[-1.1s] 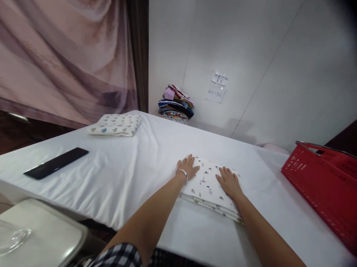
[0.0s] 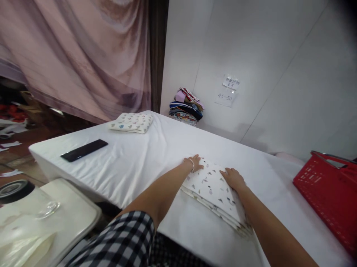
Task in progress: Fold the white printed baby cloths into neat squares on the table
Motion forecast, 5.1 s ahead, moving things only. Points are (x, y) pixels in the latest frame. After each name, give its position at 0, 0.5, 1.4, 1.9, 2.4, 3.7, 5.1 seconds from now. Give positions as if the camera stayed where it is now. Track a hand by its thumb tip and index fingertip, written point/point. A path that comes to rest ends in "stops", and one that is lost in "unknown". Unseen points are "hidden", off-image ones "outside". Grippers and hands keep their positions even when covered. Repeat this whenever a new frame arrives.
white cloth with small prints: (216, 191) (217, 208) (208, 205) (210, 203) (205, 171) (195, 170) (197, 167)
left hand: (205, 167)/(202, 159) (208, 215)/(212, 195) (187, 188)/(182, 181) (194, 186)/(186, 171) unknown
right hand: (222, 171)/(225, 172) (227, 184)/(232, 188) (225, 190)/(224, 195) (226, 187)/(224, 184) (223, 170)/(226, 168) (191, 153)/(193, 155) (190, 155)/(187, 153)

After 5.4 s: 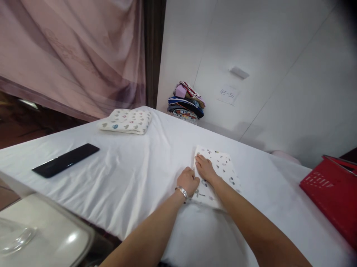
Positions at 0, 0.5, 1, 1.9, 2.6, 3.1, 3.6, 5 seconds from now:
left hand: (196, 178)/(194, 181) (196, 175)/(194, 180) (194, 177)/(194, 176) (195, 178)/(200, 172) stops
right hand: (197, 163)/(194, 158) (197, 172)/(194, 165) (202, 195)/(198, 182) (205, 196)/(204, 180) (234, 179)/(238, 175) (231, 176)/(236, 171) unknown

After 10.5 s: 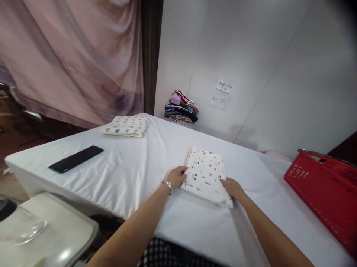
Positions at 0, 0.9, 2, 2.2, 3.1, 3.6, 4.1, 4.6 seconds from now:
left hand: (185, 176)/(187, 168) (185, 176)/(187, 168) (185, 176)/(187, 168) (185, 176)/(188, 169) (185, 176)/(188, 168) (185, 176)/(188, 169) (184, 176)/(187, 169) (194, 160)/(189, 160)

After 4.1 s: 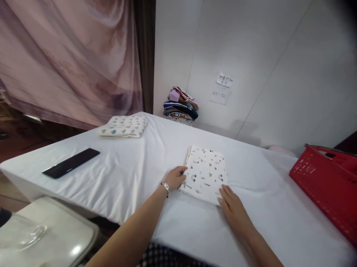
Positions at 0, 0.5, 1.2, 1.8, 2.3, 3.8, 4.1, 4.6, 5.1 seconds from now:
white cloth with small prints: (205, 174) (207, 178) (207, 178) (206, 178) (206, 177) (206, 177) (206, 177) (210, 179) (217, 183)
left hand: (184, 177)/(186, 169) (193, 160)/(189, 160) (189, 158)/(187, 160) (194, 152)/(188, 151) (199, 160)/(192, 153) (196, 158)/(190, 153) (191, 160)/(185, 158) (192, 165)/(187, 168) (199, 171)/(195, 171)
right hand: (221, 200)/(220, 190) (225, 178)/(227, 174) (225, 178)/(226, 174) (224, 177)/(226, 173) (224, 177)/(226, 172) (220, 179)/(222, 172) (226, 182)/(229, 176) (225, 174)/(229, 169) (232, 181)/(230, 178)

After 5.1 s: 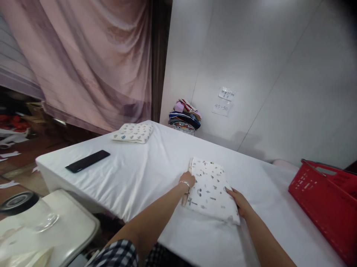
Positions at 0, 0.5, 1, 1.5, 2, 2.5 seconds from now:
white cloth with small prints: (210, 190) (210, 192) (211, 194) (202, 194) (198, 190) (201, 189)
right hand: (225, 189)/(224, 187) (226, 190)/(225, 188) (227, 188)/(226, 190) (208, 183)/(206, 181) (191, 189)/(199, 178) (198, 189)/(207, 177)

